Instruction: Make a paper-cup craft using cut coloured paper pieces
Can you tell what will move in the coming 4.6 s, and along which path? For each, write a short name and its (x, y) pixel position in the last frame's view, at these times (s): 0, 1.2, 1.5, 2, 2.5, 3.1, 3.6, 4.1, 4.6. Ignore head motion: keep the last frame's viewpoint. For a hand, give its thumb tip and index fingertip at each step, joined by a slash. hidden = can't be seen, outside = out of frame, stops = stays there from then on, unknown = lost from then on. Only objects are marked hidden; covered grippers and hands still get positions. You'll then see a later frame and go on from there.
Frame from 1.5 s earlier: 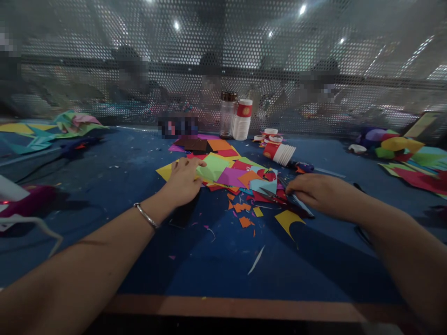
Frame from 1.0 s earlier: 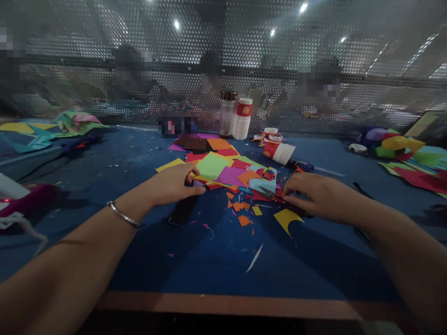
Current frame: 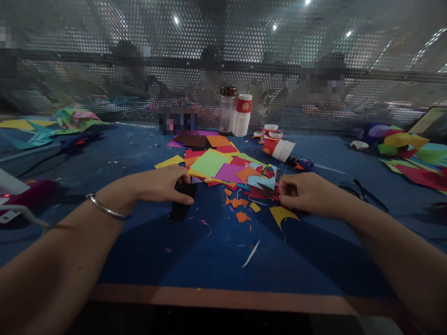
black paper strip: (182, 205) (242, 190) (251, 180) (239, 169) (237, 163) (247, 170) (249, 172) stops
dark red-handled scissors: (275, 192) (262, 180) (270, 177) (267, 173) (258, 183) (255, 194) stops
left hand: (193, 201)/(187, 187) (246, 180)/(240, 176) (253, 184)/(238, 175) (237, 185)/(241, 168) (236, 187)/(241, 157) (237, 196)/(252, 166) (237, 197)/(255, 169) stops
right hand: (281, 200)/(287, 202) (250, 190)/(257, 191) (253, 185)/(260, 186) (262, 172)/(265, 185) (255, 183)/(256, 192) (252, 194)/(253, 202) stops

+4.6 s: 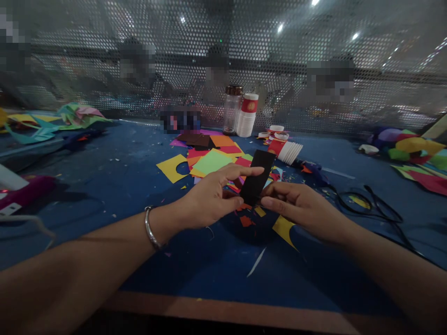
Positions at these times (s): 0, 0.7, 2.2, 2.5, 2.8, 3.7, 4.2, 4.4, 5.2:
black paper strip: (257, 177) (255, 179) (256, 176) (252, 170) (246, 170) (256, 181) (256, 182) (256, 183) (257, 186)
left hand: (245, 203)/(264, 173) (245, 206)/(267, 174) (245, 207)/(264, 170) (239, 202)/(262, 167) (244, 191)/(254, 169) (251, 202)/(264, 178) (251, 202)/(265, 178) (251, 203)/(264, 178) (255, 208)/(264, 182)
right hand: (257, 200)/(260, 210) (256, 202)/(265, 213) (257, 199)/(264, 210) (265, 199)/(265, 206) (265, 199)/(266, 206) (262, 197)/(265, 208) (261, 200)/(267, 210) (262, 198)/(267, 210) (257, 204)/(270, 213)

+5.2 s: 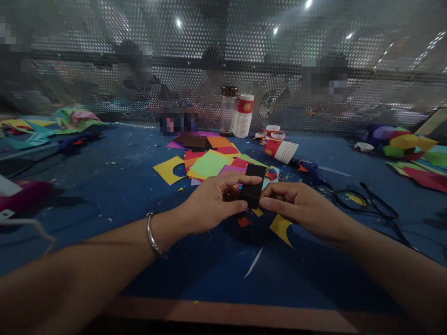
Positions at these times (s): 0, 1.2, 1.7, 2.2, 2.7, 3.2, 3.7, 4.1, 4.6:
black paper strip: (253, 185) (246, 183) (240, 180) (249, 187) (252, 188) (252, 190) (253, 194) (252, 195) (244, 185)
left hand: (251, 208)/(260, 181) (244, 209)/(254, 184) (240, 195)/(248, 175) (250, 205)/(256, 176) (253, 207)/(261, 177) (253, 209)/(261, 178) (253, 211)/(262, 180) (252, 212)/(263, 181) (246, 191)/(249, 176)
right hand: (252, 203)/(266, 213) (257, 201)/(262, 209) (258, 194)/(265, 207) (258, 195)/(263, 206) (256, 200)/(266, 208) (255, 198)/(266, 209) (254, 202)/(268, 211) (252, 202)/(269, 211) (259, 196)/(265, 207)

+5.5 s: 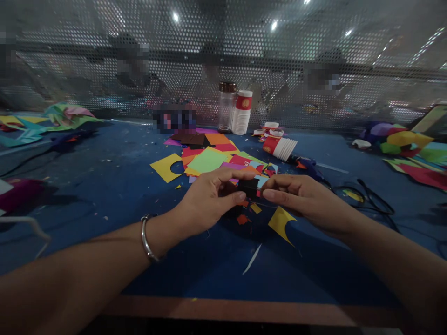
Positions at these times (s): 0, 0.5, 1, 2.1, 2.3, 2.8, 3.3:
black paper strip: (248, 189) (248, 191) (248, 193) (251, 198) (251, 200) (249, 201) (217, 208)
left hand: (249, 198)/(254, 177) (249, 200)/(256, 182) (249, 202)/(258, 184) (255, 209)/(263, 194) (255, 210)/(264, 194) (250, 210)/(258, 189) (224, 192)/(228, 188)
right hand: (258, 191)/(263, 203) (256, 194)/(263, 205) (255, 197)/(265, 207) (253, 203)/(264, 210) (253, 203)/(263, 211) (252, 202)/(265, 210) (262, 192)/(269, 200)

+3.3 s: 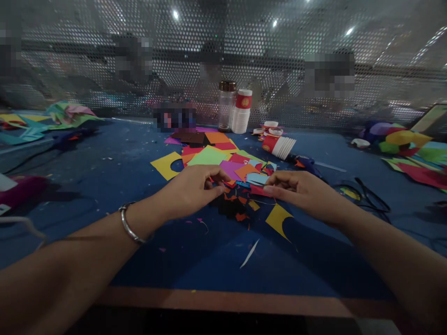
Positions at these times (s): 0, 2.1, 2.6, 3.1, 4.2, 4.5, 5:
black paper strip: (229, 207) (229, 207) (229, 207) (229, 207) (224, 209) (215, 205) (209, 194)
right hand: (259, 189)/(266, 198) (259, 201)/(263, 201) stops

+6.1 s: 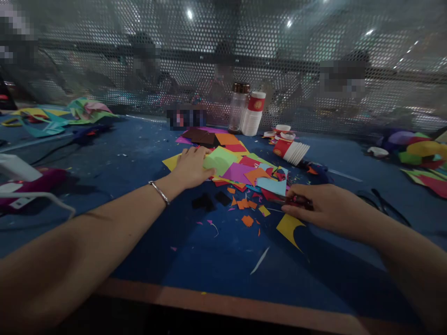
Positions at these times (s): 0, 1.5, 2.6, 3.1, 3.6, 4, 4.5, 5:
dark red-handled scissors: (289, 200) (305, 208) (305, 208) (305, 208) (305, 208) (299, 203) (303, 190) (286, 196)
red and white paper cup: (256, 102) (256, 102) (261, 85) (250, 122) (228, 152) (232, 156) (238, 158) (251, 160)
left hand: (214, 171)/(209, 156) (225, 176)/(227, 177) (224, 175)/(228, 174) (236, 162)/(221, 134) (238, 161)/(223, 140) (240, 161)/(221, 143) (243, 168)/(227, 147) (252, 172)/(242, 150)
right hand: (283, 206)/(293, 209) (278, 108)/(280, 113) (268, 75)/(272, 76) (271, 115)/(268, 113) (282, 177)/(287, 180) (297, 205)/(307, 209) (300, 183)/(313, 190) (282, 185)/(286, 188)

